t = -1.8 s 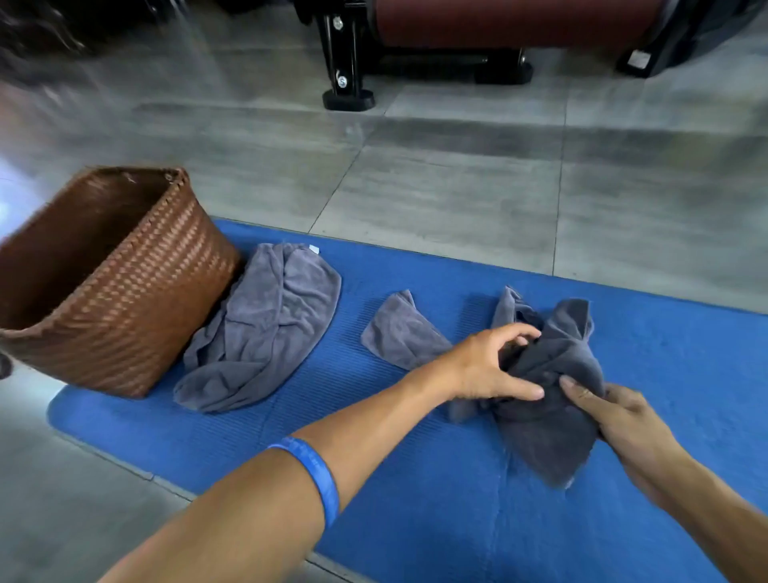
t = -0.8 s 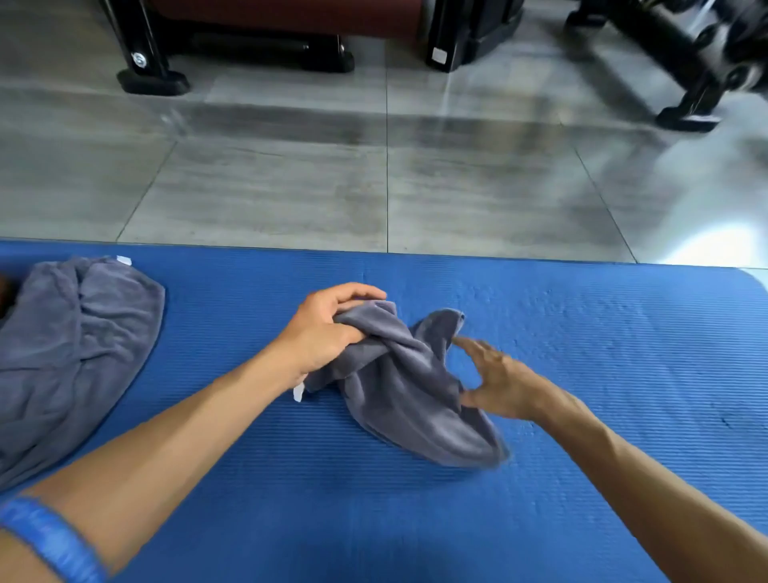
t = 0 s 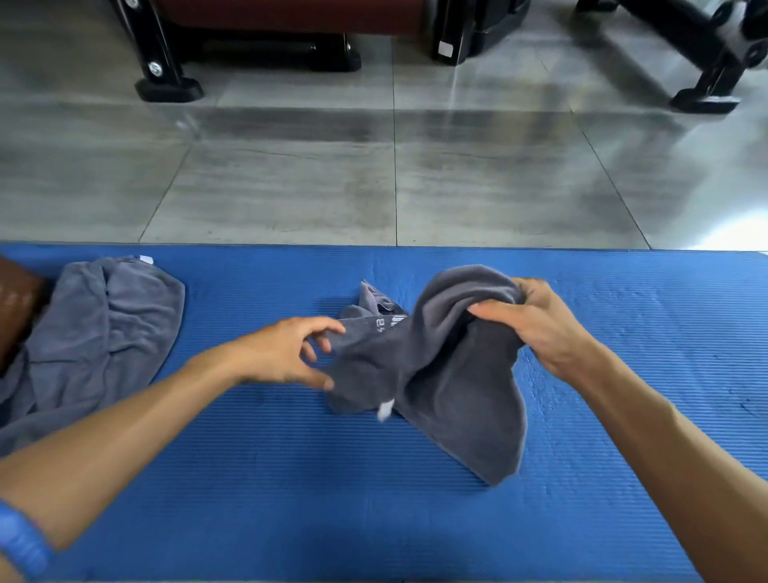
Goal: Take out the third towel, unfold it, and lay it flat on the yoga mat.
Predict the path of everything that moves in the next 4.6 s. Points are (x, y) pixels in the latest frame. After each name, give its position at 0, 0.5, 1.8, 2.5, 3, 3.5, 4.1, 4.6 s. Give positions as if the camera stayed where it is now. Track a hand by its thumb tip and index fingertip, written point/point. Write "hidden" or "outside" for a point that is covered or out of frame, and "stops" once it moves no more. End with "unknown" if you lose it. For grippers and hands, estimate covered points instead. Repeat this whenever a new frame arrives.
gray towel with white logo: (442, 367) (383, 362) (366, 321) (401, 333) (343, 328) (418, 284) (410, 369) (384, 366)
left hand: (339, 382)/(348, 333) (290, 280)/(315, 259) (314, 283)/(326, 282) (369, 268)/(381, 282) (321, 223)/(323, 223) (466, 196)/(464, 188) (308, 246)/(315, 257) (324, 268)/(291, 229)
right hand: (466, 311)/(465, 311) (439, 382)/(462, 385) (438, 245)/(420, 284) (531, 280)/(507, 294) (465, 394)/(444, 367) (420, 312)/(430, 289) (527, 393)/(490, 381) (506, 304)/(512, 271)

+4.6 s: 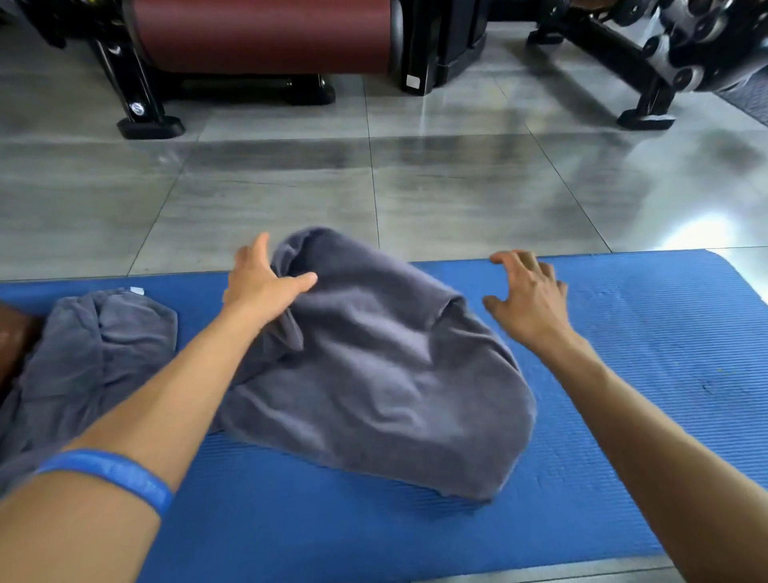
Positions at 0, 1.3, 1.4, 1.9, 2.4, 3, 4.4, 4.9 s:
gray towel with white logo: (378, 373) (413, 340) (414, 326) (415, 307) (409, 353) (439, 250) (452, 389) (462, 406)
left hand: (317, 285)/(283, 252) (323, 297)/(329, 304) (312, 279)/(321, 282) (272, 259)/(278, 254) (256, 290)/(259, 288) (261, 290)/(276, 280) (300, 503)/(302, 488) (410, 442)/(409, 444)
right hand: (484, 307)/(487, 278) (502, 328)/(503, 335) (511, 304)/(512, 310) (567, 284)/(558, 281) (568, 293)/(579, 309) (595, 288)/(586, 276) (611, 454)/(602, 448) (631, 432)/(619, 420)

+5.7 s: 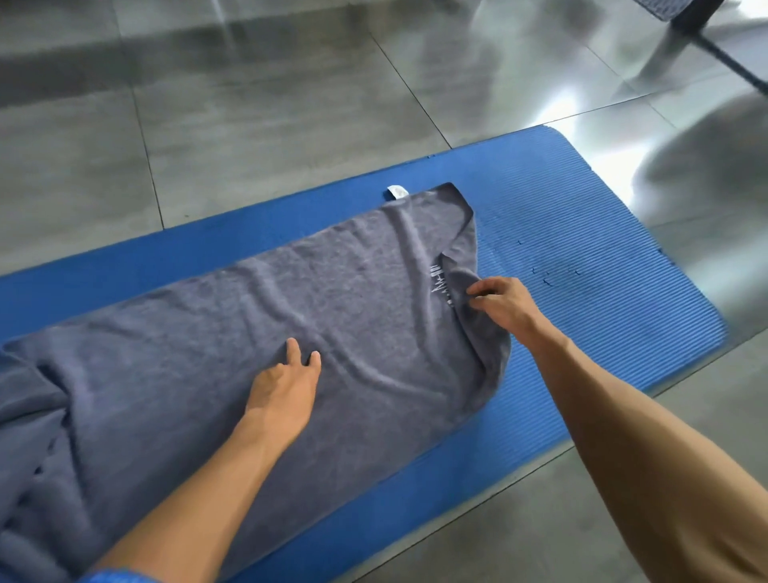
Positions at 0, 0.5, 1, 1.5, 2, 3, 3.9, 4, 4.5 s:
gray towel with white logo: (240, 379) (260, 379) (263, 401) (263, 401) (205, 432) (37, 510) outside outside (16, 506)
left hand: (295, 392)/(316, 343) (295, 397)/(318, 347) (330, 441)/(356, 401) (245, 437)/(246, 402) outside outside outside outside outside
right hand: (471, 307)/(464, 299) (541, 325)/(535, 306) (488, 369)/(481, 339) (347, 429)/(336, 414) (73, 497)/(55, 482) outside outside outside outside

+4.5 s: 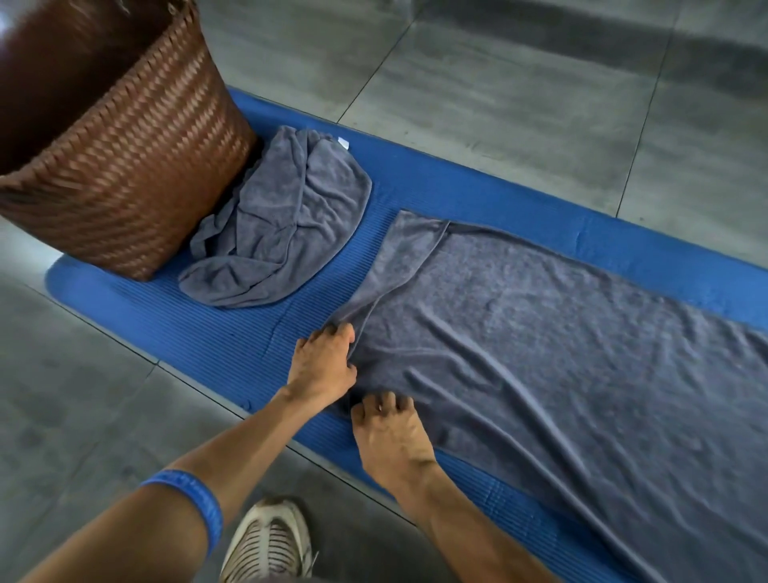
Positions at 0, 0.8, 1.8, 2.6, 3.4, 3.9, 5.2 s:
gray towel with white logo: (594, 391) (578, 395) (576, 386) (583, 383) (534, 379) (568, 365) (557, 381)
left hand: (349, 361)/(350, 338) (340, 319)/(330, 303) (339, 328)/(326, 335) (353, 376)/(338, 365) (356, 379)/(345, 384) (343, 390)/(339, 389) (629, 473)/(648, 449)
right hand: (384, 456)/(381, 435) (352, 406)/(345, 391) (359, 402)/(356, 374) (410, 299)/(413, 280) (432, 242)/(433, 211) (392, 278)/(390, 255) (720, 501)/(736, 453)

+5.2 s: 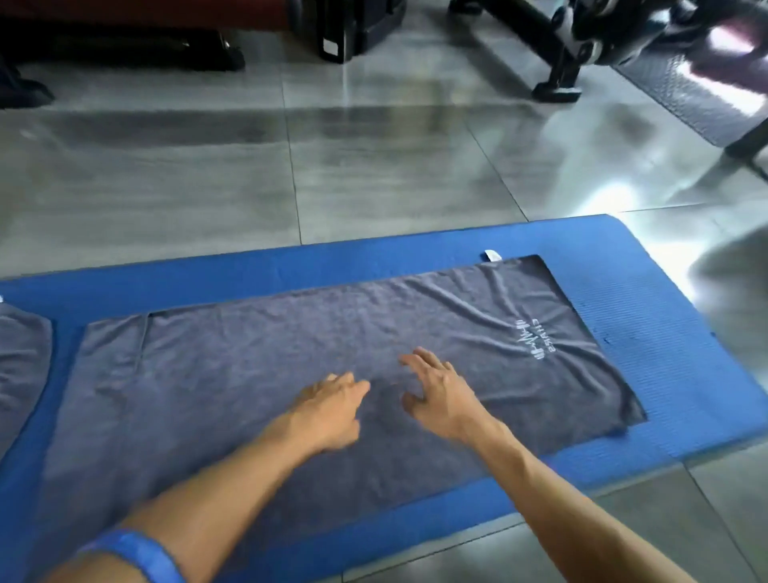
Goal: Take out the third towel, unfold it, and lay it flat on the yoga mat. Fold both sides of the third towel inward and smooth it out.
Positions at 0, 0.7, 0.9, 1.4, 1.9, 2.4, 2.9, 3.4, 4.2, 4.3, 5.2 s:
left hand: (358, 423)/(367, 395) (409, 411)/(408, 407) (422, 375)/(420, 351) (419, 370)/(451, 326) (441, 360)/(453, 318) (438, 361)/(453, 320) (435, 360)/(455, 324) (452, 471)/(456, 436) (271, 496)/(265, 450) (227, 520)/(216, 473) (48, 553)/(16, 549)
right hand: (410, 398)/(407, 361) (517, 427)/(523, 408) (502, 412)/(504, 385) (483, 349)/(484, 328) (498, 284)/(514, 270) (508, 314)/(517, 296) (542, 387)/(556, 367) (554, 414)/(559, 387) (294, 440)/(291, 400) (264, 448)/(260, 410) (106, 368)/(86, 348)

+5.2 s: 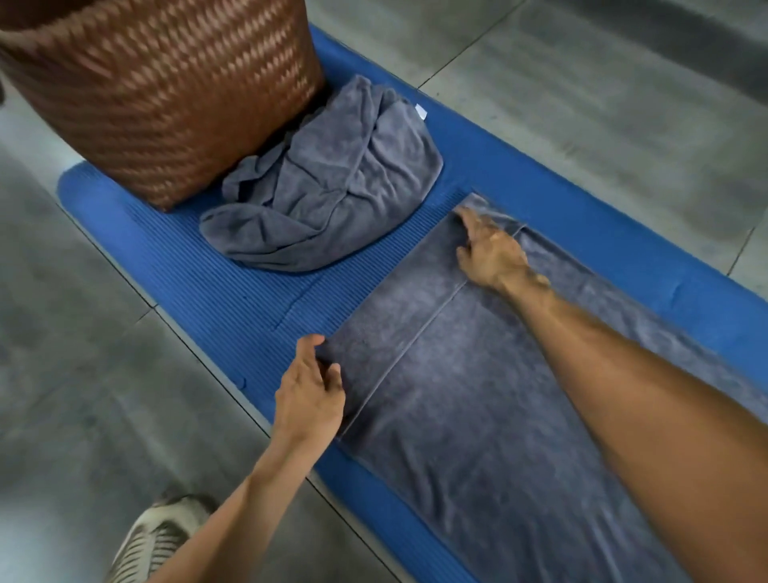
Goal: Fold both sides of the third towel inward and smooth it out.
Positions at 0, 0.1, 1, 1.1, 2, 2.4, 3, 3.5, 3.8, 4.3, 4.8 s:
gray towel with white logo: (558, 439) (558, 439) (616, 478) (629, 496) (648, 520) (639, 481) (639, 481) (639, 481) (639, 481) (653, 492) (671, 505)
left hand: (340, 364)/(328, 339) (343, 362)/(328, 339) (408, 419)/(408, 402) (422, 440)/(429, 419) (426, 426)/(427, 420) (473, 398)/(473, 352) (469, 399)/(474, 354) (474, 414)/(481, 364) (475, 410)/(484, 365) (429, 469)/(439, 422) (419, 410)/(405, 411)
right hand: (457, 247)/(456, 215) (452, 247)/(445, 209) (539, 273)/(533, 238) (551, 289)/(546, 255) (548, 308)/(543, 281) (497, 291)/(502, 261) (534, 243)/(551, 217) (538, 249)/(534, 233) (507, 285)/(522, 254) (462, 296)/(481, 305) (472, 299)/(479, 322)

